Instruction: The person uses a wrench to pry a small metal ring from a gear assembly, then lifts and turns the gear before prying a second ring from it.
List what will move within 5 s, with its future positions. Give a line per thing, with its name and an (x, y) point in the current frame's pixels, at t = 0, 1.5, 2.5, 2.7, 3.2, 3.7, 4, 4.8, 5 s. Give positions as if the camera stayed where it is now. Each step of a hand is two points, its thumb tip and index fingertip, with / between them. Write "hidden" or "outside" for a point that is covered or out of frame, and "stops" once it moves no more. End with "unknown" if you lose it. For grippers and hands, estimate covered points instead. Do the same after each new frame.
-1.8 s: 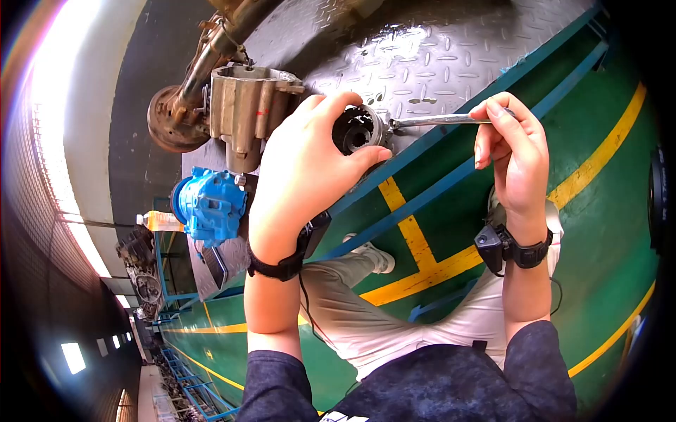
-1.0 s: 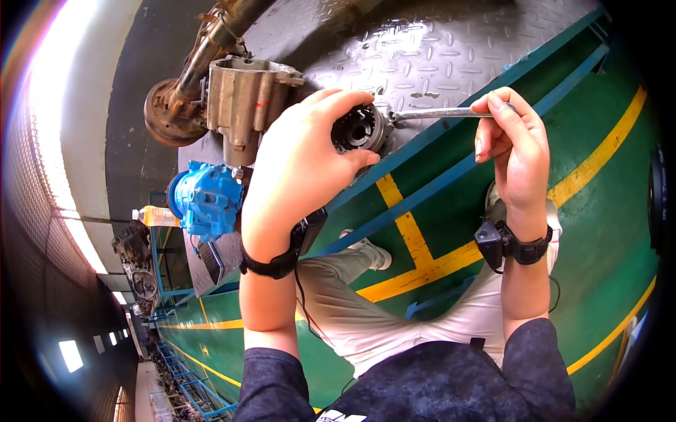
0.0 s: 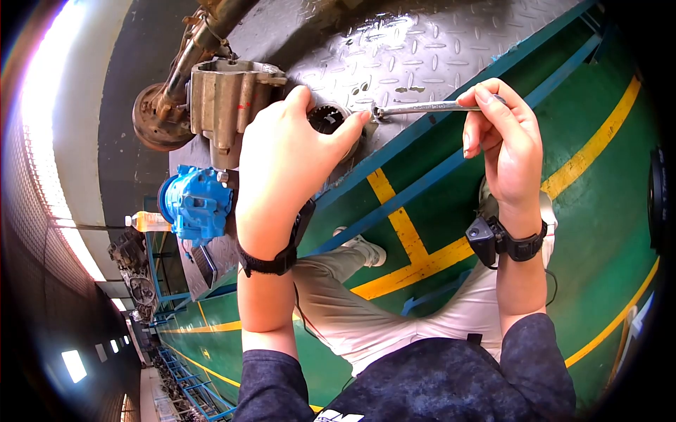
silver combination wrench: (437, 107) (430, 134) (434, 132) (436, 134) (436, 133) (429, 135) (427, 135) stops
left hand: (359, 120)/(307, 112) (355, 131)/(320, 101) (364, 123)/(323, 99) (356, 136)/(335, 94) (346, 155)/(343, 90) (342, 142)/(324, 89) (341, 150)/(331, 93) (334, 166)/(347, 97) (344, 161)/(339, 89)
right hand: (484, 88)/(460, 103) (450, 123)/(445, 121) (446, 129)/(442, 123) (446, 127)/(443, 123) (449, 123)/(445, 123) (441, 127)/(440, 124) stops

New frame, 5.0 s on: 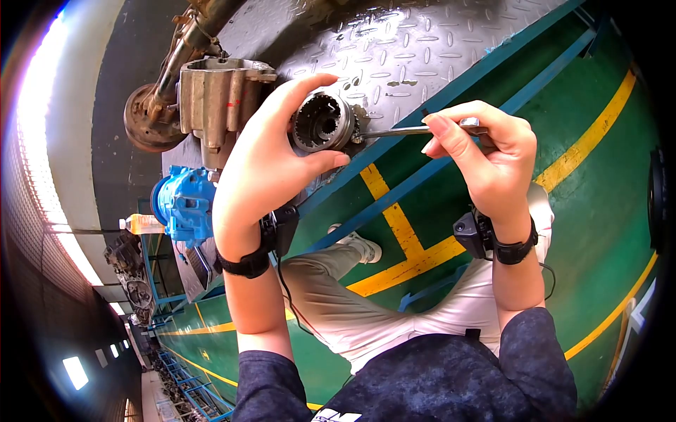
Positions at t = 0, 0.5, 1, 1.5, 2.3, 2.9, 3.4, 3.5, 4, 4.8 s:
silver combination wrench: (415, 131) (414, 131) (415, 131) (415, 130) (417, 131) (416, 131) (420, 130) (420, 123) (410, 137) (455, 120)
left hand: (335, 157)/(330, 84) (331, 154)/(331, 84) (335, 158)/(328, 88) (328, 157)/(332, 88) (333, 161)/(335, 74) (339, 147)/(320, 73) (341, 138)/(325, 72) (339, 138)/(327, 73) (338, 141)/(317, 86) (329, 153)/(323, 87)
right hand: (429, 123)/(428, 120) (430, 123)/(429, 121) (429, 124)/(428, 121) (430, 123)/(429, 120) (428, 125)/(426, 121) (429, 125)/(428, 121) (434, 122)/(432, 119) (437, 119)/(433, 116) (430, 132)/(425, 126) (488, 115)/(473, 110)

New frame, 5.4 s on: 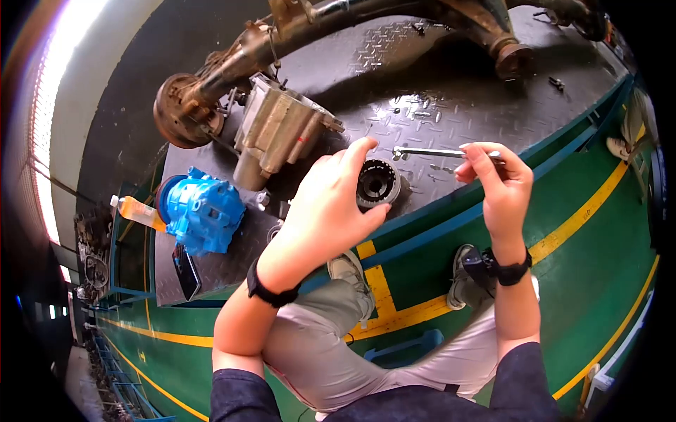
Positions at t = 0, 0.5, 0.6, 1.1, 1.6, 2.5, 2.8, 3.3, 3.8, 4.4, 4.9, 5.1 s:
silver combination wrench: (446, 153) (433, 172) (434, 174) (450, 189) (436, 204) (448, 187) (449, 191) (446, 195) (397, 225) (411, 226) (453, 191) (469, 187)
internally toothed metal sleeve ring: (376, 183) (375, 178) (375, 179) (365, 173) (370, 178) (378, 177) (374, 182) (374, 185) (347, 168) (351, 173) (370, 181) (382, 181)
left hand: (379, 205)/(374, 143) (376, 207)/(369, 140) (376, 205)/(367, 141) (375, 191)/(351, 150) (377, 197)/(360, 154) (390, 201)/(376, 142) (377, 204)/(377, 145) (379, 207)/(380, 146) (360, 183)/(339, 129) (366, 187)/(347, 128) (374, 202)/(371, 141) (384, 200)/(386, 144)
right hand: (471, 151)/(464, 147) (449, 178)/(448, 172) (446, 180)/(446, 173) (474, 184)/(470, 183) (454, 203)/(454, 198) (472, 181)/(468, 181) (473, 186)/(471, 185) (470, 188)/(467, 188) (409, 247)/(409, 234) (428, 229)/(429, 224) (485, 175)/(478, 181) (507, 167)/(497, 172)

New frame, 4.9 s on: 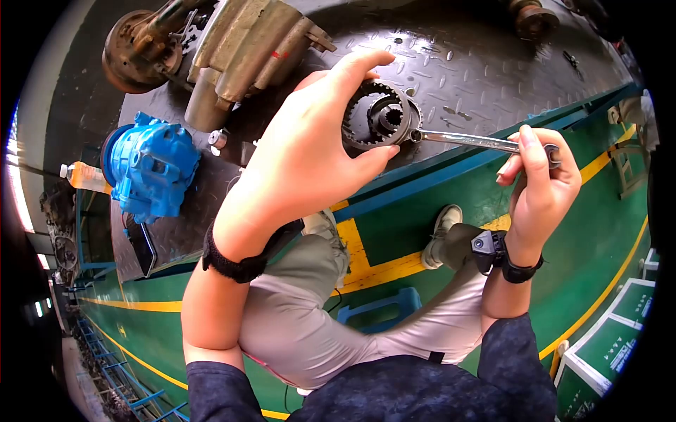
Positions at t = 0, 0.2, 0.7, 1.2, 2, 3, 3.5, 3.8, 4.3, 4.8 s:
silver combination wrench: (484, 142) (499, 142) (496, 127) (492, 120) (502, 135) (495, 131) stops
internally toothed metal sleeve ring: (376, 115) (393, 117) (411, 114) (410, 115) (413, 120) (406, 113) (406, 107) stops
left hand: (378, 146)/(384, 60) (392, 144)/(405, 67) (414, 142)/(420, 69) (411, 142)/(420, 70) (404, 142)/(427, 74) (412, 140)/(420, 63) (410, 129)/(407, 56) (400, 128)/(402, 57) (400, 132)/(407, 62) (403, 131)/(411, 60)
right hand: (527, 131)/(515, 136) (548, 128)/(535, 130) (537, 119)/(523, 123) (526, 113)/(512, 115) (542, 122)/(528, 126) (535, 120)/(520, 123) stops

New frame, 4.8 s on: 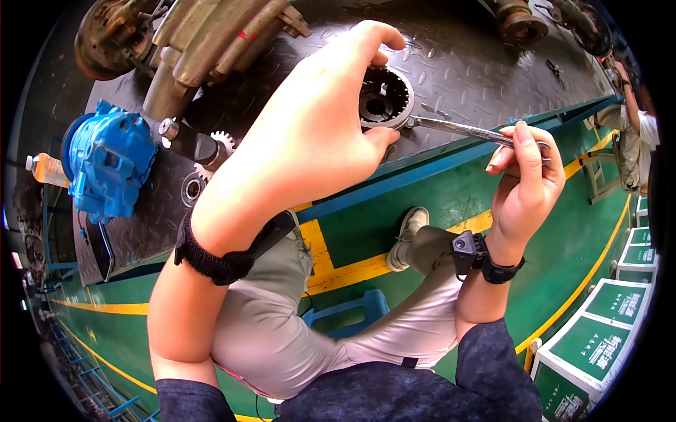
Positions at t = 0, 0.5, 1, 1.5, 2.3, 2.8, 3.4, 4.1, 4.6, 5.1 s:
silver combination wrench: (480, 133) (478, 132) (478, 133) (482, 132) (488, 138) (484, 139) (482, 137) (480, 128) (470, 135) (466, 134)
internally toothed metal sleeve ring: (382, 98) (388, 98) (388, 98) (399, 119) (421, 96) (436, 99) (444, 97) (374, 99) (379, 104) (377, 108)
left hand: (380, 127)/(396, 49) (381, 122)/(398, 61) (391, 124)/(399, 48) (381, 160)/(431, 71) (395, 140)/(455, 101) (404, 145)/(481, 149) (405, 153)/(501, 139) (377, 132)/(365, 25) (392, 133)/(362, 41) (392, 138)/(397, 58)
right hand: (524, 129)/(509, 126) (523, 129)/(507, 125) (521, 128)/(506, 127) (518, 127)/(506, 129) (517, 132)/(507, 132) (517, 135)/(506, 134) (518, 135)/(505, 134) (511, 130)/(505, 127) (496, 135)/(489, 136) (497, 133)/(489, 135)

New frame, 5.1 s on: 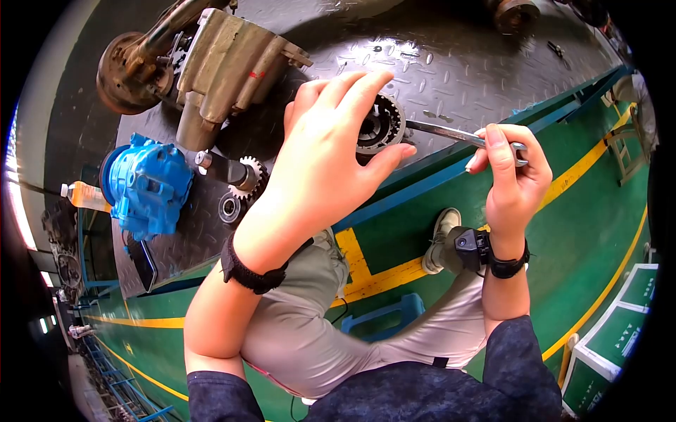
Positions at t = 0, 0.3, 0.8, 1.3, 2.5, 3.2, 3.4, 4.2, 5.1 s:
silver combination wrench: (459, 135) (458, 132) (458, 135) (443, 119) (446, 122) (445, 123) (444, 123) (444, 126) (450, 126)
internally toothed metal sleeve ring: (375, 123) (378, 124) (370, 117) (367, 117) (367, 112) (363, 118) (361, 119) (367, 117) (360, 129)
left hand: (393, 147)/(385, 76) (382, 152)/(395, 80) (379, 141)/(368, 64) (385, 133)/(348, 70) (386, 126)/(346, 75) (370, 143)/(354, 84) (362, 143)/(356, 86) (387, 133)/(343, 75) (357, 158)/(367, 84)
right hand: (488, 129)/(483, 132) (486, 128)/(481, 130) (487, 129)/(480, 128) (470, 120)/(459, 116) (477, 122)/(466, 117) (476, 124)/(466, 118) (476, 124)/(466, 118) (476, 126)/(466, 121) (480, 129)/(472, 123)

